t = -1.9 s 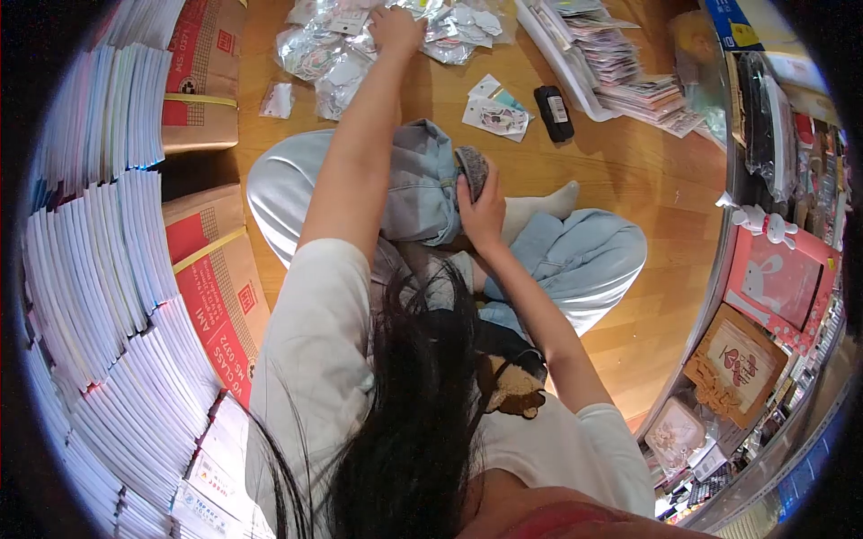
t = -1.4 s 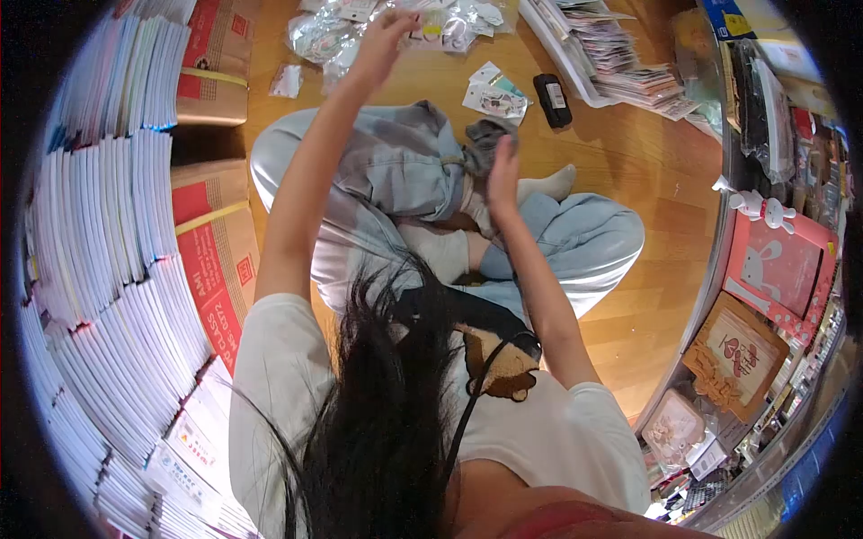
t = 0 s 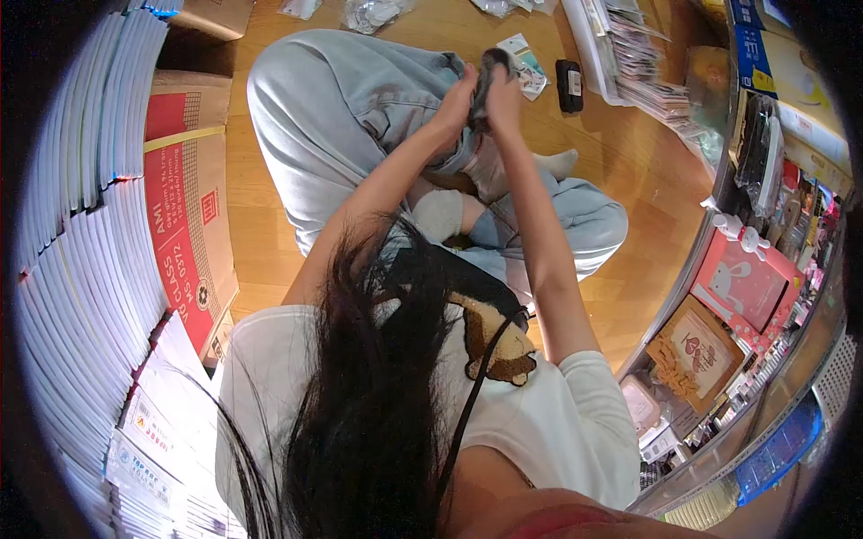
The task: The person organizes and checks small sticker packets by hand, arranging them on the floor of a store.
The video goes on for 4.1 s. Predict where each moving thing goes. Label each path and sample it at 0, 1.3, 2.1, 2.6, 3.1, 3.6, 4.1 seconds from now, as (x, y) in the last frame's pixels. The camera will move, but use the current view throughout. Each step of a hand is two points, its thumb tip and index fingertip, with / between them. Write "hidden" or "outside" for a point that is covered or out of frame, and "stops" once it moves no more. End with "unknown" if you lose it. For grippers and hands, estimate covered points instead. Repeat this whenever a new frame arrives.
gray cleaning cloth: (488, 81) (460, 94) (466, 100) (436, 110) (503, 140) (468, 117) (413, 160)
white 'Love' sticker packet: hidden hidden hidden hidden (431, 134) (434, 166) hidden
left hand: (469, 63)/(495, 76) (449, 71)/(475, 76) (449, 102)/(467, 106) (417, 95)/(454, 98) (410, 113)/(436, 116) (433, 146)/(451, 155) (384, 140)/(427, 139)
right hand: (491, 69)/(500, 66) (463, 97)/(473, 67) (468, 90)/(477, 82) (425, 121)/(437, 98) (522, 117)/(524, 112) (468, 92)/(486, 99) (398, 152)/(416, 131)

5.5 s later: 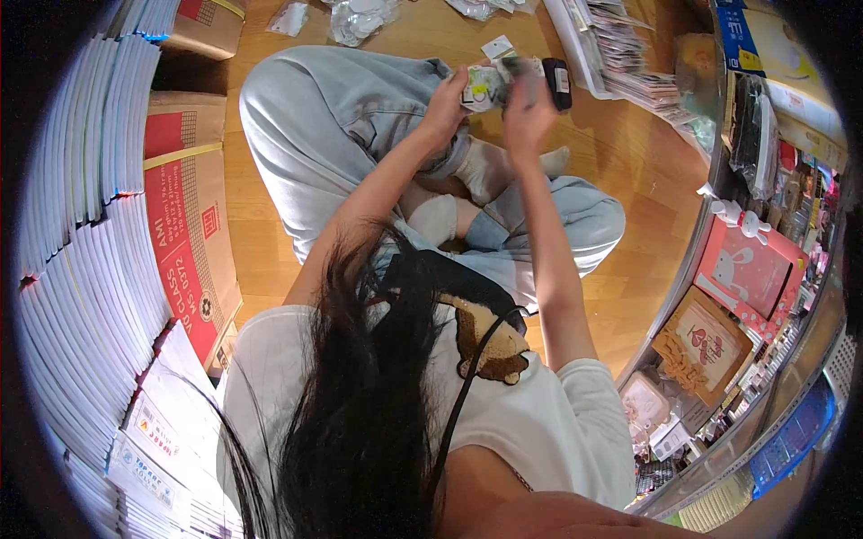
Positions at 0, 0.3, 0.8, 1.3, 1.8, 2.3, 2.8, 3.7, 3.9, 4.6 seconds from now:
gray cleaning cloth: (520, 81) (482, 91) (495, 77) (454, 113) (547, 88) (475, 80) (509, 119) (478, 119) (451, 111) (490, 130)
white 'Love' sticker packet: (481, 89) (459, 84) (469, 111) (481, 113) (492, 116) (478, 104) (461, 89) (520, 131) (535, 137) hidden
left hand: (462, 62)/(491, 68) (434, 62)/(466, 65) (475, 96)/(490, 111) (434, 80)/(476, 83) (473, 99)/(488, 103) (464, 92)/(483, 105) (450, 92)/(467, 84) (467, 137)/(472, 88) (460, 125)/(461, 86) (485, 148)/(494, 112)
right hand: (517, 80)/(527, 71) (470, 96)/(478, 59) (500, 62)/(512, 55) (458, 88)/(462, 63) (568, 70)/(576, 66) (470, 75)/(487, 57) (521, 101)/(533, 98) (550, 133)/(534, 110) (552, 142)/(549, 121) (506, 157)/(482, 130)

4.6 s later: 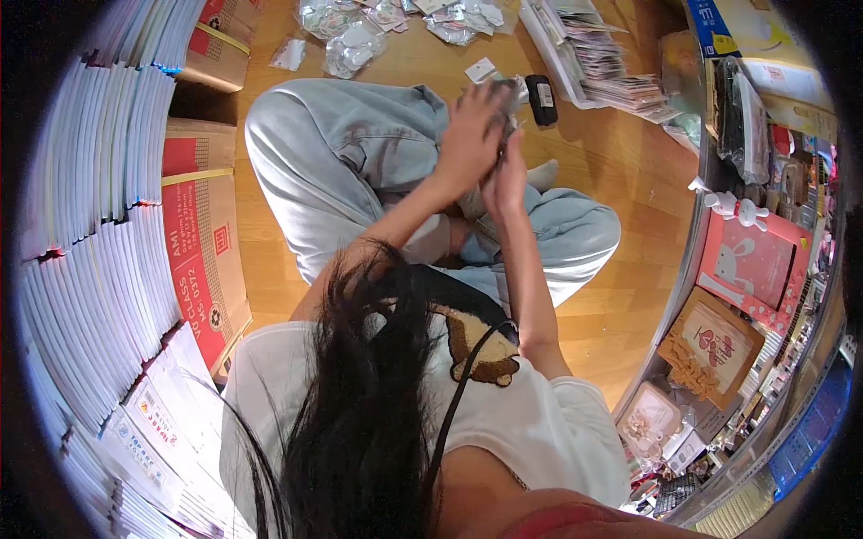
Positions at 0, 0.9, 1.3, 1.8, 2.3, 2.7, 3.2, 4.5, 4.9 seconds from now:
gray cleaning cloth: (503, 106) (504, 88) (503, 114) (509, 117) (503, 130) (496, 96) (488, 81) (458, 116) (462, 72)
white 'Love' sticker packet: hidden (512, 123) (529, 125) (522, 128) (515, 131) (509, 134) (496, 137) (498, 119) (477, 140)
left hand: (500, 122)/(505, 92) (498, 97)/(496, 68) (514, 140)/(526, 107) (524, 156)/(545, 126) (514, 159)/(533, 128) (503, 116)/(502, 84) (497, 90)/(497, 76) (463, 118)/(459, 97) (469, 72)/(457, 45)
right hand: (519, 131)/(496, 113) (527, 133)/(497, 107) (543, 136)/(509, 107) (552, 139)/(519, 108) (542, 140)/(516, 112) (537, 148)/(514, 111) (524, 148)/(495, 115) (521, 135)/(496, 114) (497, 147)/(477, 130)

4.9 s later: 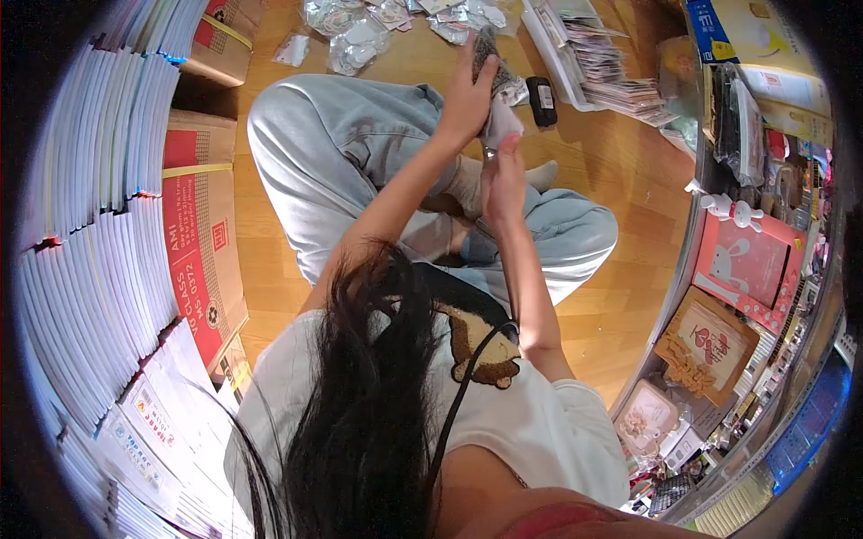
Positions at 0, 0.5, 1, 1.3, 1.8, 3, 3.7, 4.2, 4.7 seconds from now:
gray cleaning cloth: (488, 61) (495, 82) (523, 86) (528, 129) (507, 129) (410, 59) (498, 147) (517, 153) (495, 127)
white 'Love' sticker packet: (503, 124) (502, 126) (540, 112) (534, 100) (513, 104) (487, 84) stops
small round colorful sticker packet: hidden hidden hidden hidden hidden hidden hidden (374, 52) (449, 113)
left hand: (496, 61)/(483, 37) (501, 87)/(499, 65) (534, 99)/(530, 64) (549, 160)/(558, 125) (527, 151)/(529, 122) (406, 46)/(412, 53) (382, 51)/(365, 18) (381, 42)/(368, 43) (429, 83)/(453, 90)
right hand: (521, 132)/(499, 116) (513, 133)/(493, 107) (546, 124)/(523, 101) (568, 138)/(547, 108) (548, 132)/(521, 105) (482, 100)/(500, 76) (523, 134)/(502, 124) (542, 143)/(523, 130) (488, 130)/(508, 119)

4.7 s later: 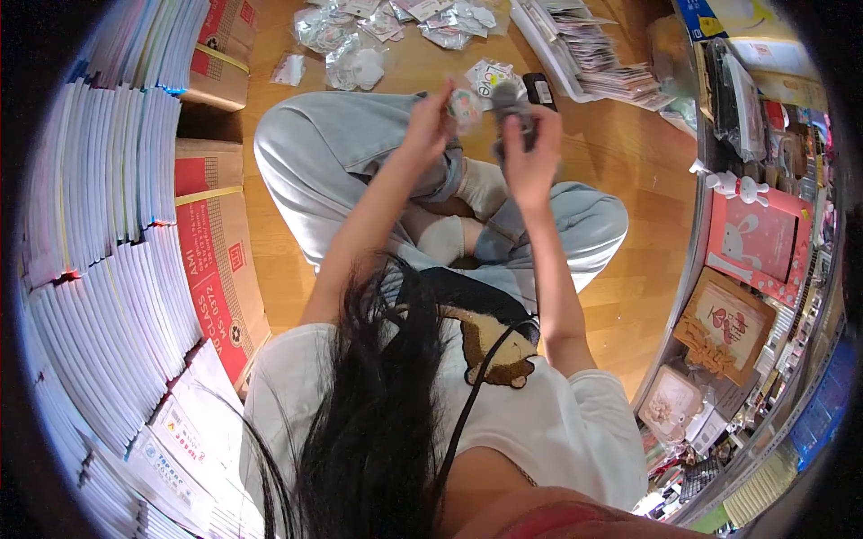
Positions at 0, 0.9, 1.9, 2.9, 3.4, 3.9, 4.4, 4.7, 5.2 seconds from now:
gray cleaning cloth: (511, 117) (476, 128) (483, 137) (479, 133) (523, 103) (481, 115) (479, 138) (493, 109) (476, 134)
small round colorful sticker packet: (464, 109) hidden hidden hidden (480, 137) (482, 144) (484, 151) (485, 155) (480, 145)
left hand: (442, 82)/(465, 87) (458, 105)/(491, 116) (449, 110)/(486, 127) (452, 110)/(479, 115) (469, 121)/(484, 122) (464, 117)/(484, 123) (445, 110)/(475, 119) (478, 139)/(489, 138) (455, 118)/(477, 126)
right hand: (506, 121)/(522, 109) (475, 132)/(484, 118) (472, 142)/(476, 124) (471, 136)/(476, 119) (520, 90)/(526, 90) (469, 108)/(478, 105) (460, 133)/(470, 129) (488, 98)/(498, 100) (461, 125)/(474, 115)

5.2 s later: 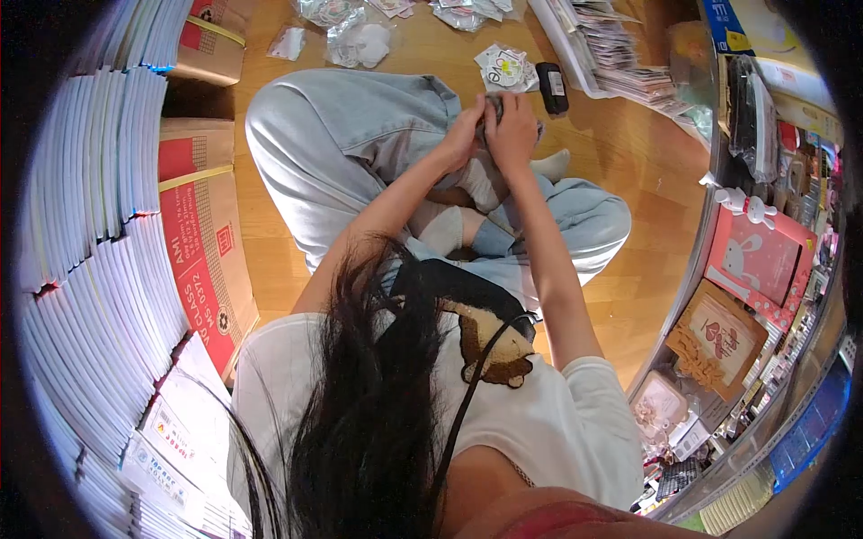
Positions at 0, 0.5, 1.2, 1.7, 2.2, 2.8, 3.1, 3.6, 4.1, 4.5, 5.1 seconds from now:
gray cleaning cloth: (499, 116) (554, 127) (535, 127) (516, 96) (503, 124) (516, 132) (492, 103) (533, 154) (477, 143) (475, 135) (469, 137)
small round colorful sticker packet: (502, 128) (498, 118) (498, 117) (496, 130) hidden hidden hidden (498, 123) (479, 97) hidden hidden
left hand: (479, 97)/(499, 108) (484, 97)/(502, 104) (482, 101)/(501, 104) (492, 111)/(503, 114) (464, 94)/(491, 105) (463, 94)/(493, 103) (494, 112)/(504, 115) (491, 109)/(497, 101) (456, 91)/(497, 93) (451, 91)/(494, 107) (451, 98)/(487, 112)
right hand: (485, 104)/(499, 96) (560, 103)/(568, 99) (527, 104)/(540, 97) (522, 74)/(531, 77) (476, 92)/(486, 72) (484, 100)/(494, 80) (496, 68)/(500, 73) (563, 127)/(549, 119) (479, 131)/(489, 119) (481, 110)/(486, 104) (461, 118)/(473, 116)

